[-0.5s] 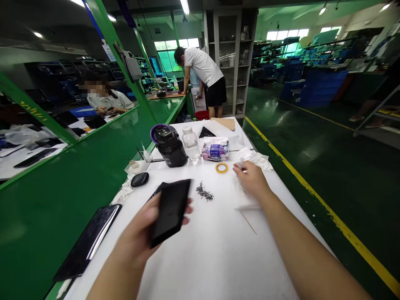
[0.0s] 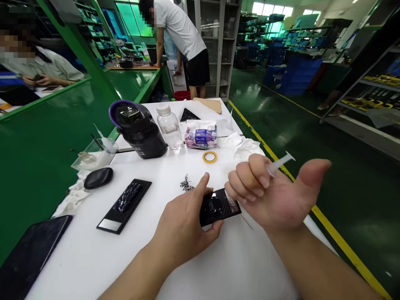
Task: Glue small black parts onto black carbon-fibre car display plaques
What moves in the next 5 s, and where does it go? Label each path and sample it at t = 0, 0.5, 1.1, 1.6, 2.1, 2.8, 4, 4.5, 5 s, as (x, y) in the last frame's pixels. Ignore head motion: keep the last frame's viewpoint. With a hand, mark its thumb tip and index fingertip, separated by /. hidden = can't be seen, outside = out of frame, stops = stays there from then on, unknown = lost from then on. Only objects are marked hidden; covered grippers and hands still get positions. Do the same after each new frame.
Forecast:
black carbon-fibre car plaque: (216, 207) (215, 212) (216, 213) (216, 214) (216, 213) (213, 210) (220, 226) stops
black carbon-fibre car plaque: (124, 206) (124, 206) (124, 206) (124, 206) (124, 206) (124, 206) hidden hidden (152, 210)
clear plastic glue syringe: (273, 168) (260, 181) (258, 186) (258, 183) (258, 183) (244, 202) (235, 160) (236, 162) (273, 143)
left hand: (215, 221)/(208, 175) (218, 224)/(211, 178) (218, 225)/(212, 177) (218, 226)/(213, 180) (217, 224)/(215, 183) (206, 222)/(212, 187) unknown
right hand: (314, 155)/(266, 185) (293, 156)/(265, 200) (279, 162)/(262, 205) (275, 159)/(262, 202) (278, 158)/(263, 202) (257, 206)/(242, 211) (235, 143)/(230, 144) (242, 142)/(242, 155) (287, 129)/(282, 143)

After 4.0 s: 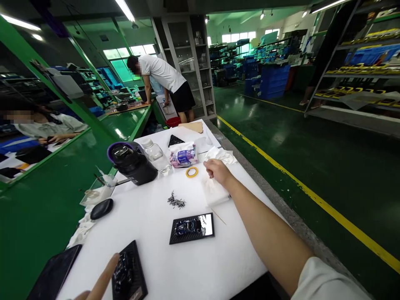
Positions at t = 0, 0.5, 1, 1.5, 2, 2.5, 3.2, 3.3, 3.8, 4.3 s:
black carbon-fibre car plaque: hidden hidden (136, 219) (194, 221) (190, 222) (188, 223) (188, 223) (188, 224) (186, 222) (190, 235)
clear plastic glue syringe: (209, 171) (205, 173) (221, 154) (219, 179) (214, 182) (208, 184) (206, 186) (206, 186) (201, 193) (210, 159)
right hand: (206, 157)/(203, 159) (207, 156)/(209, 166) (227, 142)/(227, 153) (233, 154)/(219, 190) (218, 160)/(219, 194) (208, 164)/(217, 194) (207, 166)/(213, 197) (208, 167)/(213, 198) (193, 185)/(209, 208) (210, 157)/(212, 162)

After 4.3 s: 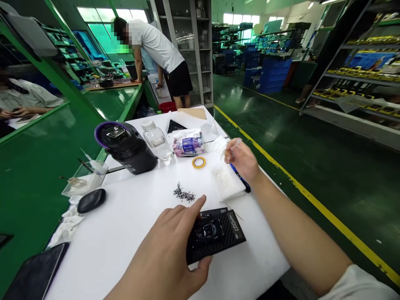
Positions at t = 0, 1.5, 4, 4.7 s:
black carbon-fibre car plaque: (214, 234) (153, 255) (128, 232) (128, 232)
black carbon-fibre car plaque: (4, 241) (4, 241) (78, 260) (216, 202)
clear plastic glue syringe: (233, 148) (220, 168) (253, 144) (253, 169)
left hand: (198, 251)/(206, 200) (142, 275)/(152, 211) (139, 232)/(98, 192) (213, 216)/(193, 173)
right hand: (235, 146)/(232, 152) (211, 165)/(224, 172) (252, 140)/(247, 151) (273, 144)/(255, 182)

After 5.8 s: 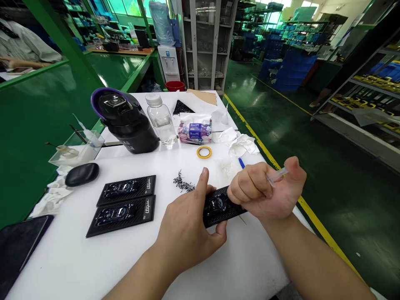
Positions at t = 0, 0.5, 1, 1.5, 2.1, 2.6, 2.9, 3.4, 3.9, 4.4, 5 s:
black carbon-fibre car plaque: (222, 206) (221, 206) (220, 204) (205, 218) (158, 238) (151, 244) (153, 248) (168, 241) stops
clear plastic glue syringe: (271, 177) (269, 177) (267, 183) (245, 146) (224, 159) (229, 162) (232, 163) stops
tiny black plastic part: hidden hidden hidden hidden hidden hidden hidden (166, 195) (183, 206) (185, 210) (186, 209)
left hand: (215, 217)/(208, 168) (216, 217)/(209, 169) (215, 216)/(210, 169) (196, 229)/(209, 182) (150, 258)/(171, 213) (183, 191)/(178, 196) (171, 185)/(168, 189) (164, 191)/(165, 191) (179, 205)/(184, 206) (180, 211)/(180, 215) (181, 208)/(180, 217)
right hand: (301, 152)/(273, 193) (297, 151)/(272, 192) (295, 165)/(266, 204) (245, 135)/(240, 145) (220, 152)/(218, 157) (216, 177)/(219, 166) (176, 276)/(172, 234) (175, 237)/(171, 217) (185, 209)/(183, 214) (189, 212)/(187, 222) (187, 212)/(189, 219)

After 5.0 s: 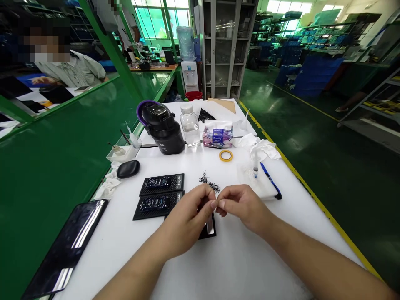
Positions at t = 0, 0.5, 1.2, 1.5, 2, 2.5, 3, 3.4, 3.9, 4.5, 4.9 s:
black carbon-fibre car plaque: (205, 228) (205, 228) (190, 227) (189, 230) (173, 251) (164, 265) stops
tiny black plastic part: (217, 201) (217, 202) (188, 178) (154, 167) (149, 174) (150, 292) (165, 264) (167, 261) hidden hidden hidden
left hand: (214, 200)/(212, 207) (212, 201)/(217, 204) (181, 181)/(185, 181) (152, 169)/(154, 171) (143, 172)/(142, 176) outside (155, 271)/(164, 269) (161, 265)/(161, 268) (160, 259)/(150, 241) (161, 259)/(151, 241) (160, 260)/(152, 244)
right hand: (218, 204)/(220, 210) (217, 202)/(218, 205) (213, 226)/(206, 205) (213, 239)/(200, 221) (199, 264)/(188, 237) (183, 299)/(181, 263) (188, 293)/(177, 264) (188, 291)/(171, 262) (194, 282)/(172, 261) stops

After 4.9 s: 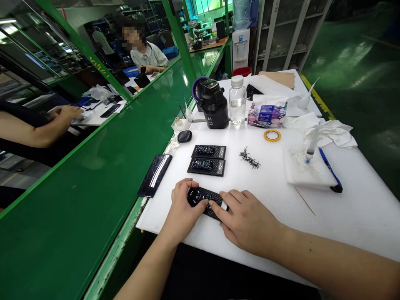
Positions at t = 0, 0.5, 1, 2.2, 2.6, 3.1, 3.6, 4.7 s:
left hand: (202, 199)/(198, 187) (203, 198)/(198, 187) (204, 198)/(198, 187) (204, 196)/(198, 182) (201, 193)/(196, 179) stops

